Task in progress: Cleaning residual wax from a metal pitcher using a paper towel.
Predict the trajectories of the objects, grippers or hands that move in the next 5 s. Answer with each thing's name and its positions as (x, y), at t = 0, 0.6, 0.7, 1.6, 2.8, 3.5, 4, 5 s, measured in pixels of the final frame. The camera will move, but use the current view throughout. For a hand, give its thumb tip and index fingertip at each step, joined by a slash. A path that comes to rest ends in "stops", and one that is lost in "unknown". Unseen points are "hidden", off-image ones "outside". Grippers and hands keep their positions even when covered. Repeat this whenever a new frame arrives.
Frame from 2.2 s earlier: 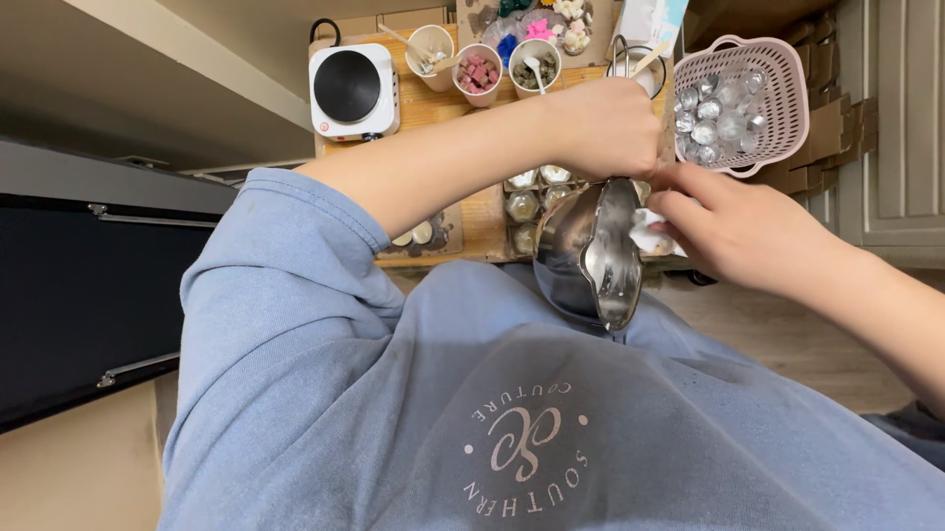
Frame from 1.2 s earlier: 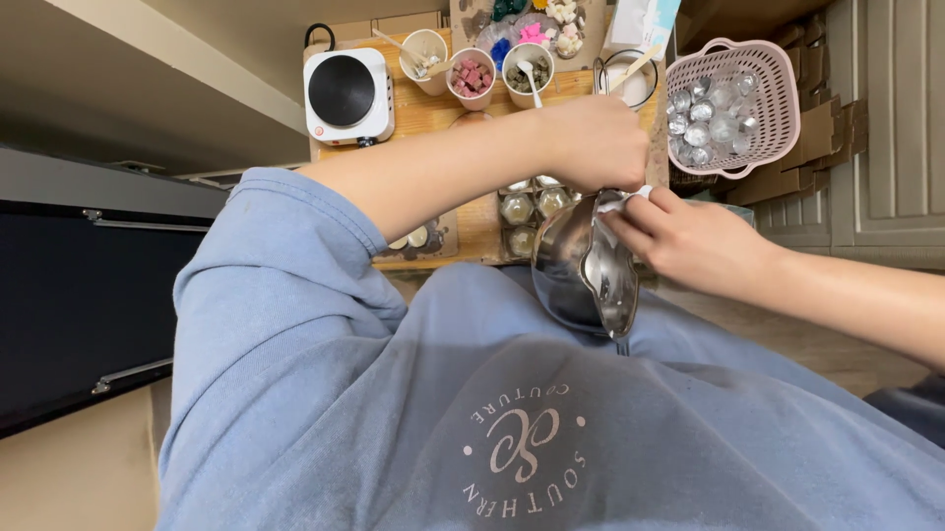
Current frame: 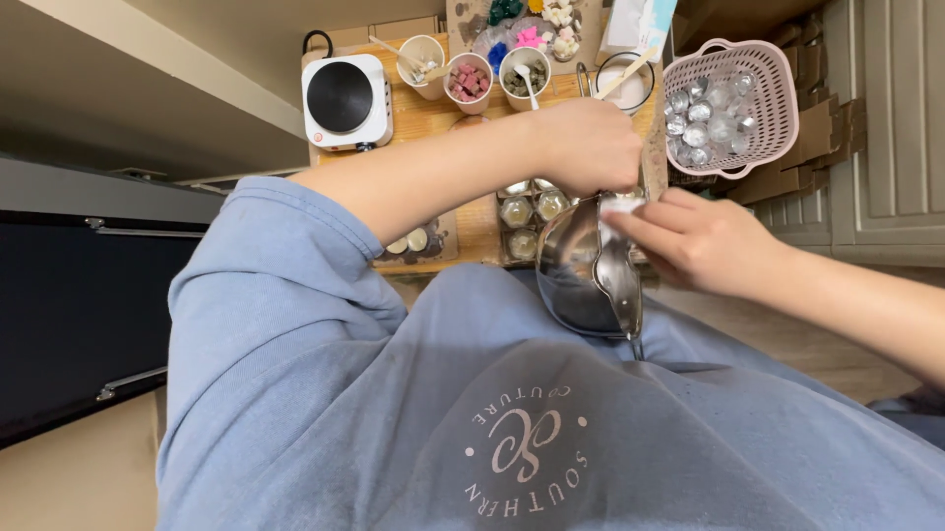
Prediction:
stainless steel pitcher: (589, 270) (567, 258) (567, 259) (566, 259) (575, 258) (580, 261) (581, 266) (596, 278)
crumpled white paper towel: (617, 215) (595, 251) (594, 261) (594, 221) (604, 228) hidden hidden (651, 231)
left hand: (599, 180)/(597, 176) (582, 171)/(583, 163) (578, 176)/(579, 166) (572, 170)/(576, 162) (583, 173)/(583, 167) (577, 173)/(582, 166) (584, 181)/(582, 177) (586, 184)/(583, 180)
right hand: (647, 247)/(611, 216) (631, 267)/(596, 239) (628, 275)/(596, 248) (611, 260)/(598, 234) (616, 269)/(613, 245) (623, 249)/(617, 229) (610, 289)/(620, 290) (673, 251)/(666, 240)

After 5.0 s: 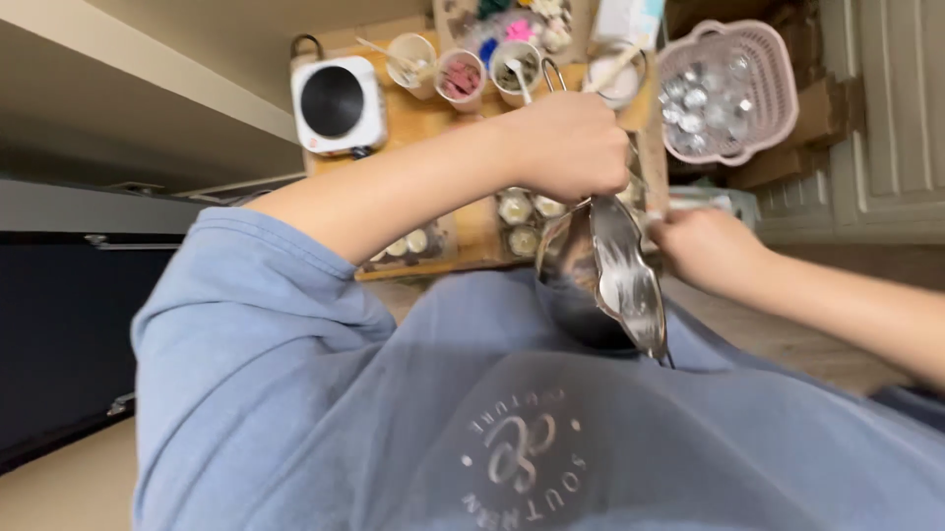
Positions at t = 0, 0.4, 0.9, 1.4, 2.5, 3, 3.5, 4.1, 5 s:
stainless steel pitcher: (600, 274) (594, 237) (601, 258) (597, 277) (598, 136) (631, 120) (641, 130) (655, 146) (648, 150)
crumpled white paper towel: (653, 224) (716, 156) (600, 196) (599, 216) (789, 119) (673, 155) (667, 207) (663, 187) (689, 171)
left hand: (586, 181)/(583, 177) (574, 142)/(569, 138) (569, 171)/(560, 165) (566, 190)/(561, 188) (555, 243)/(530, 206) (603, 231)/(578, 221) (631, 237)/(609, 220) (642, 246)/(620, 238) (646, 254)/(622, 251)
right hand: (676, 244)/(669, 233) (721, 155)/(715, 149) (614, 206)/(614, 190) (595, 224)/(621, 208) (801, 107)/(799, 97) (688, 152)/(694, 140) (687, 195)/(683, 185) (679, 188)/(675, 181) (716, 151)/(710, 147)

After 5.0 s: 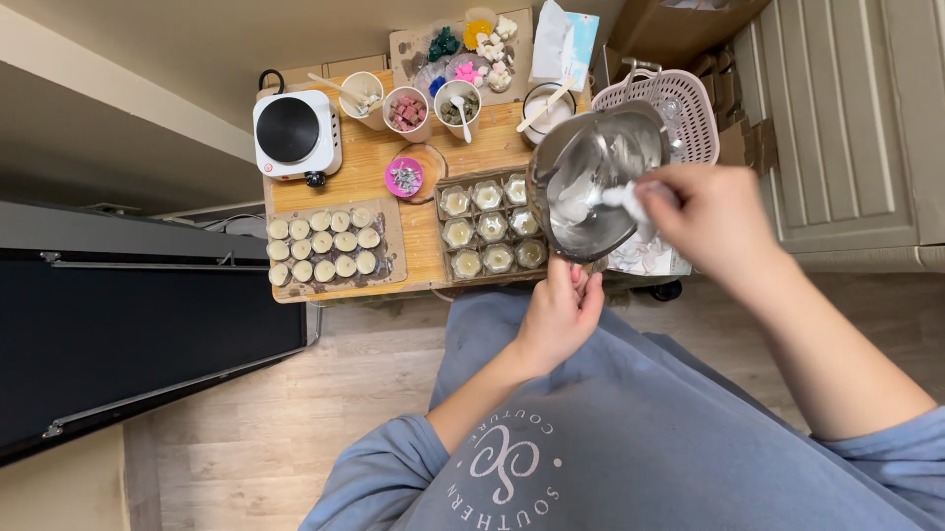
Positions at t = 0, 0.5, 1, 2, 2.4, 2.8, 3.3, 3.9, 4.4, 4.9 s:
stainless steel pitcher: (596, 181) (590, 184) (578, 193) (628, 201) (605, 196) (575, 190) (440, 187) (358, 152) (349, 155) (325, 149)
crumpled white paper towel: (628, 202) (588, 260) (604, 205) (721, 191) (797, 169) (695, 248) (691, 258) hidden hidden hidden
left hand: (599, 278)/(576, 276) (592, 282)/(576, 259) (578, 284)/(571, 267) (606, 307)/(606, 260) (582, 296)/(575, 263) (562, 286)/(543, 270) (460, 283)/(441, 246) (386, 248)/(365, 240) (381, 251)/(360, 241) (363, 241)/(344, 227)
right hand: (649, 184)/(646, 180) (586, 242)/(585, 238) (611, 201)/(602, 201) (773, 176)/(778, 161) (808, 163)/(811, 154) (690, 245)/(698, 235) (684, 263)/(694, 251) (612, 149)/(613, 143) (383, 150)/(366, 104) (381, 138)/(381, 133)

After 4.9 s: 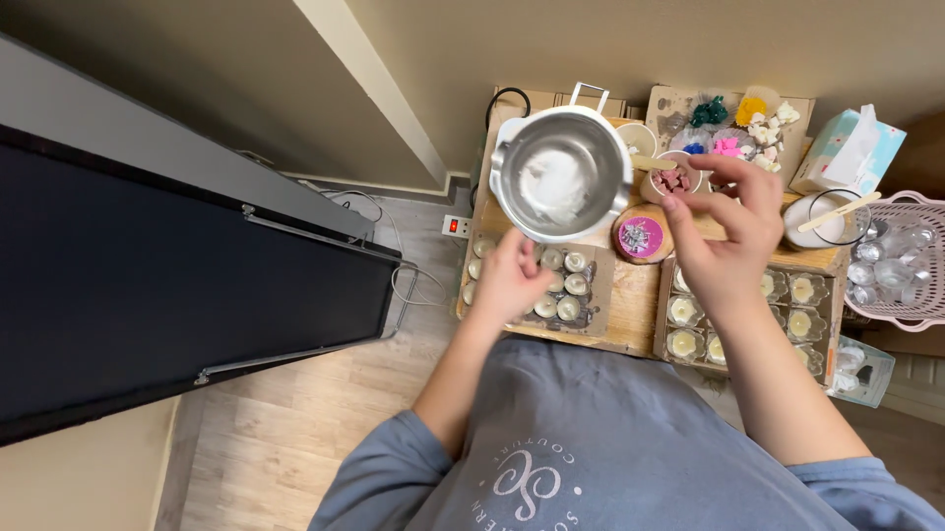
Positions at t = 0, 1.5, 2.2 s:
stainless steel pitcher: (561, 174) (535, 144) (555, 156)
left hand: (547, 271)/(531, 250) (506, 213)/(487, 188) (599, 320)/(598, 326)
right hand: (667, 199)/(670, 195) (780, 303)/(745, 312) (858, 439)/(808, 438)

